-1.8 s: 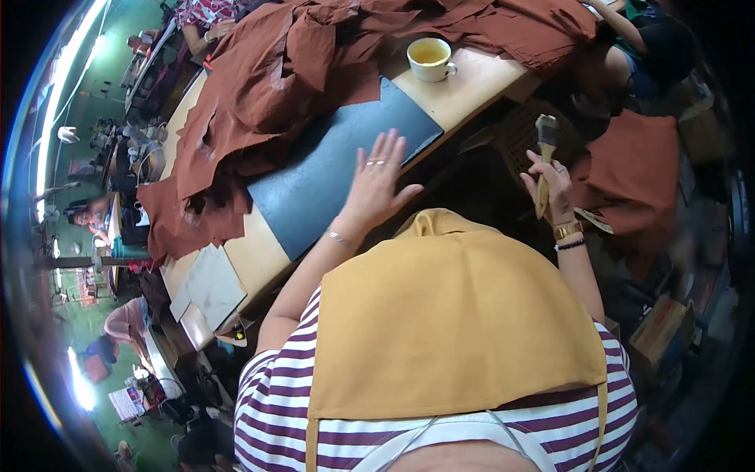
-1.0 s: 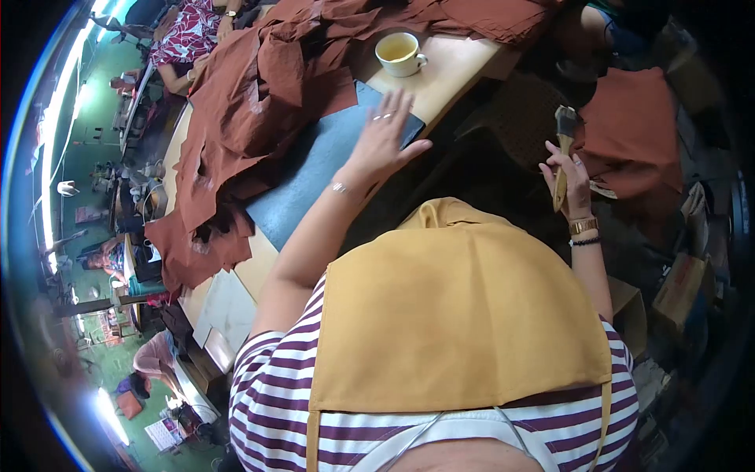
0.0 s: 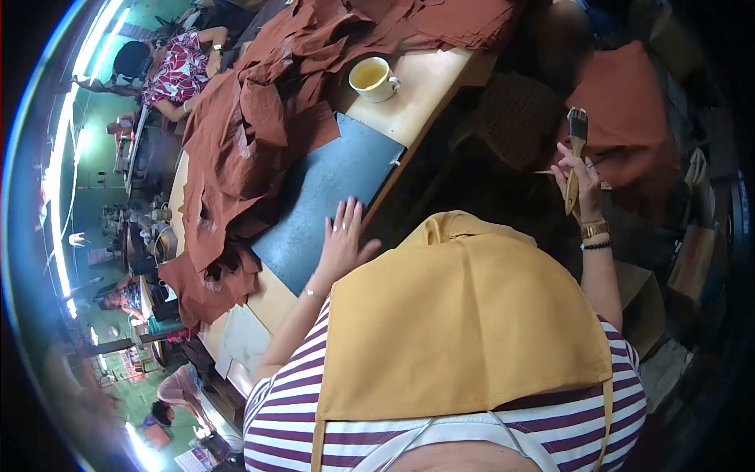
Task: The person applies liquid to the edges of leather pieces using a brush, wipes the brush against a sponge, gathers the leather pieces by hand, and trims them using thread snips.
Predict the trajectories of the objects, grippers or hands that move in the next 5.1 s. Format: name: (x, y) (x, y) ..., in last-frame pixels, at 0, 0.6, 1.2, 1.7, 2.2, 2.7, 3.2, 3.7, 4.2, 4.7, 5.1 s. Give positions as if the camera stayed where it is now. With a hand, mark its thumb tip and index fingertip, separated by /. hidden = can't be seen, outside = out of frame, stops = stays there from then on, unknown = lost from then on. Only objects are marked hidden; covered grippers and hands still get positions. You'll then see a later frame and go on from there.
wooden-handled brush: (574, 159) (562, 158) (539, 150) (407, 179) (459, 135) (492, 119) (499, 118) (437, 41) (327, 24) (323, 3) (370, 13)
crumpled glue-stained plastic cover: hidden hidden hidden hidden hidden hidden hidden hidden hidden (350, 56) (350, 76)
left hand: (378, 243)/(356, 203) (406, 183)/(372, 140) (409, 152)/(403, 147) (408, 197)/(429, 191) (342, 270)/(337, 253) (259, 314)/(256, 305) (249, 291)/(245, 281) (341, 134)/(340, 125) (343, 81)/(345, 88) (327, 67)/(327, 65) (339, 97)/(329, 98)
right hand: (556, 167)/(565, 163) (546, 167)/(554, 165) (525, 165)/(531, 160) (416, 214)/(413, 205) (461, 155)/(453, 148) (483, 133)/(480, 122) (489, 143)/(493, 135) (429, 69)/(421, 44) (337, 34)/(330, 32) (332, 18)/(325, 10) (374, 44)/(364, 23)

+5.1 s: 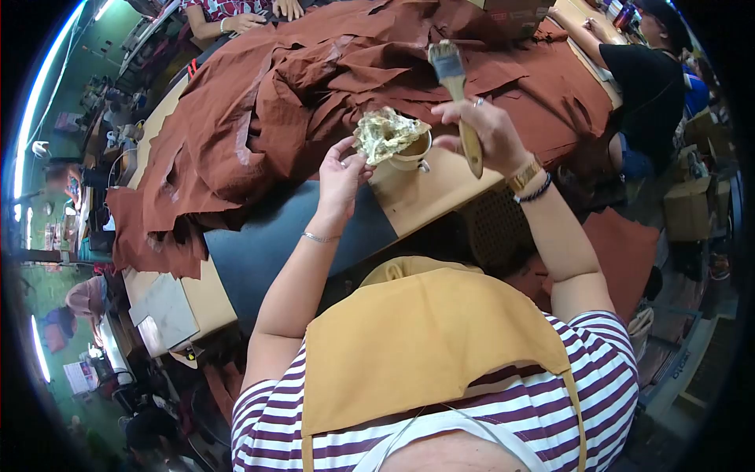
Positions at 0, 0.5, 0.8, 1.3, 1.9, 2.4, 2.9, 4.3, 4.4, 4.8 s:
wooden-handled brush: (458, 106) (424, 173) (424, 170) (427, 171) (320, 299) (257, 273) (267, 262) (209, 287) (189, 286) (135, 218)
white cup: (409, 151) hidden hidden hidden hidden hidden hidden (194, 294) (176, 294) (127, 230)
crumpled glue-stained plastic cover: (387, 133) (407, 154) (409, 155) (406, 154) (304, 281) (245, 272) (244, 261) (181, 276) (163, 277) (117, 216)
left hand: (364, 153)/(352, 141) (384, 164)/(369, 157) (422, 192)/(392, 152) (410, 163)/(386, 139) (328, 285)/(291, 267) (275, 265)/(241, 251) (249, 265)/(239, 255) (187, 305)/(189, 278) (169, 304)/(177, 278) (120, 234)/(128, 216)
right hand: (437, 144)/(444, 113) (429, 210)/(422, 182) (434, 199)/(418, 178) (438, 193)/(425, 175) (345, 308)/(317, 310) (282, 271)/(253, 286) (276, 246)/(237, 238) (186, 253)/(199, 262) (172, 259)/(186, 267) (212, 259)/(209, 242)

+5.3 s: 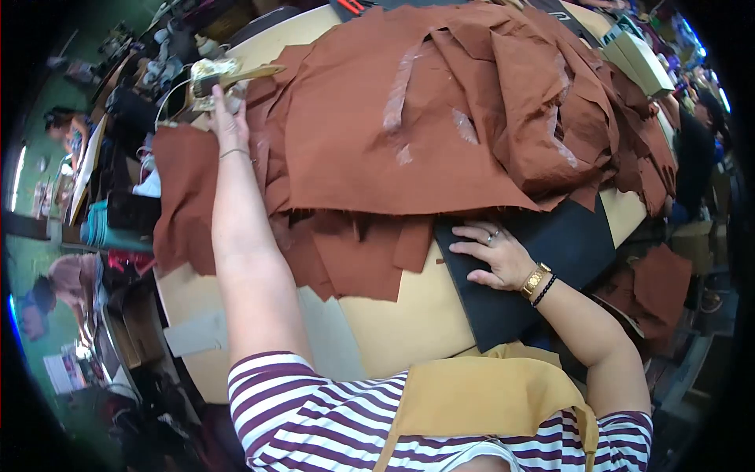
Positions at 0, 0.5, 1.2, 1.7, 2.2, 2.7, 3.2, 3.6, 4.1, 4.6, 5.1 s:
wooden-handled brush: (236, 78) (230, 87) hidden hidden hidden hidden hidden hidden hidden (269, 124) hidden
crumpled glue-stained plastic cover: (216, 76) (214, 92) stops
small bundle of rust-brown leather pieces: (379, 448) (379, 448) (379, 448) (379, 448) (345, 419) (344, 430) outside outside (243, 354) (311, 376) (311, 376)
left hand: (219, 87)/(205, 95) (221, 98)/(223, 103) (404, 409)/(401, 397) outside (346, 459)/(356, 455) (350, 470)/(349, 463) outside unknown
right hand: (467, 278)/(456, 248) (466, 278)/(456, 248) (459, 269)/(450, 244) (457, 268)/(445, 239) (456, 265)/(448, 236) (459, 269)/(454, 242) (458, 268)/(452, 239) (460, 270)/(456, 244) (465, 279)/(464, 255) (462, 281)/(462, 251) (608, 181)/(632, 131)

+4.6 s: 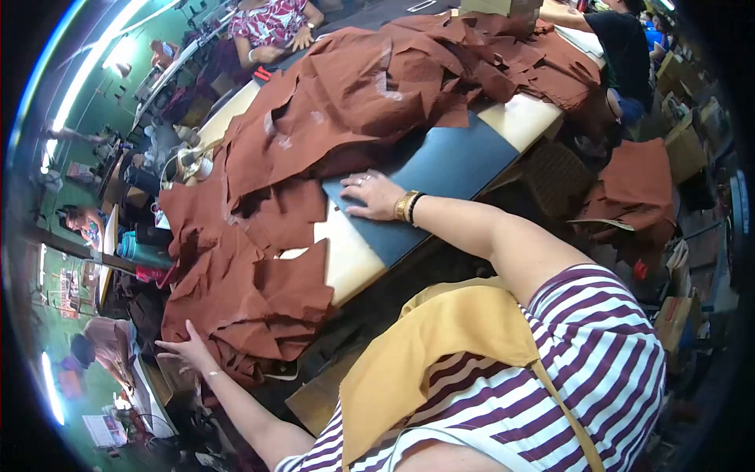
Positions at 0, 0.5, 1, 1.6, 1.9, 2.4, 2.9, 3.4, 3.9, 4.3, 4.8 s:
large bundle of rust-brown leather pieces: (348, 100) (348, 100) (363, 95) (400, 74) (417, 84) (426, 80) (487, 26) (473, 33) (311, 137) (240, 300) (242, 309)
left hand: (186, 322)/(153, 343) (401, 182)/(373, 150) (393, 134)/(384, 110) (419, 117)/(391, 88) (552, 117)/(534, 82) (513, 46)/(517, 53) outside outside (132, 208)/(140, 200) (173, 359)/(169, 351) (178, 346)/(174, 350)
right hand: (349, 213)/(345, 195) (483, 99)/(481, 47) (482, 46)/(468, 41) outside (524, 6)/(512, 1) (535, 81)/(529, 51) (519, 59)/(507, 61) (512, 24)/(499, 29) (387, 89)/(374, 103) (223, 259)/(223, 267) (251, 300)/(251, 305)

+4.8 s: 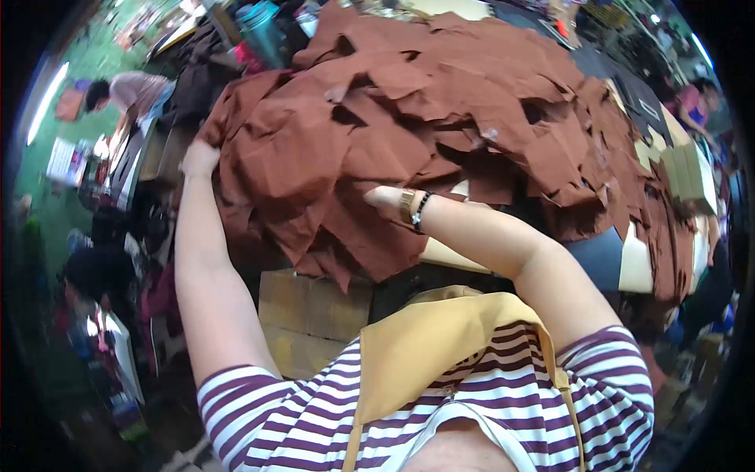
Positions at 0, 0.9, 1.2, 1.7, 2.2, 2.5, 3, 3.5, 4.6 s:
large bundle of rust-brown leather pieces: (319, 171) (486, 177) stops
loose heap of rust-brown leather pieces: (513, 124) (513, 124) (540, 125) (554, 155) (546, 151) (559, 173) (531, 171) (458, 131) (369, 127)
left hand: (215, 148)/(205, 147) (537, 221)/(574, 159) (529, 169)/(543, 148) (562, 238)/(526, 194) (560, 177)/(552, 189) (590, 210)/(580, 188) (579, 230)/(572, 204) (377, 127)/(336, 87) (243, 153)/(186, 149)
right hand: (352, 181)/(343, 184) (615, 216)/(632, 179) (613, 173)/(620, 146) (605, 200)/(602, 183) (570, 237)/(567, 225) (629, 151)/(618, 142) (555, 119)/(549, 122) (587, 73)/(579, 74) (363, 74)/(364, 35)

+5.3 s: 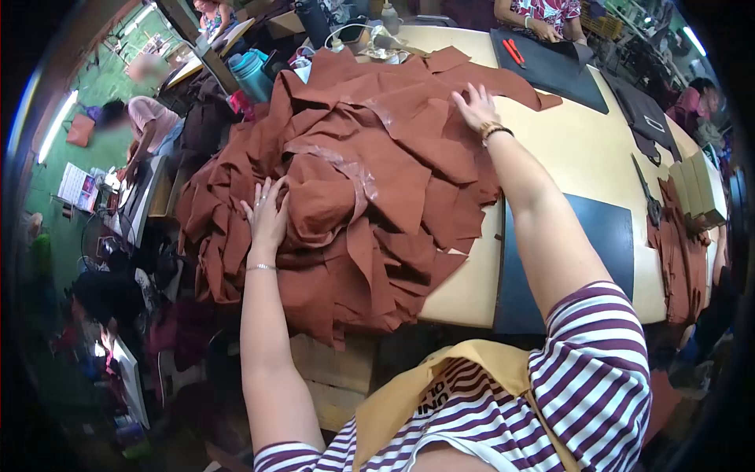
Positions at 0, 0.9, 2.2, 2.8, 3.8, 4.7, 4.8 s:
loose heap of rust-brown leather pieces: (360, 189) (338, 192) (355, 252) (330, 236) (328, 196) stops
left hand: (290, 197)/(280, 178) (286, 328)/(269, 311) (333, 303)/(325, 297) (339, 322)/(328, 314) (328, 306)/(319, 286) stops
right hand: (452, 96)/(467, 87) (536, 44)/(533, 50) (429, 345)/(422, 333) (353, 291)/(351, 272) (337, 313)/(332, 310) (322, 310)/(323, 311) (326, 310)/(329, 313)

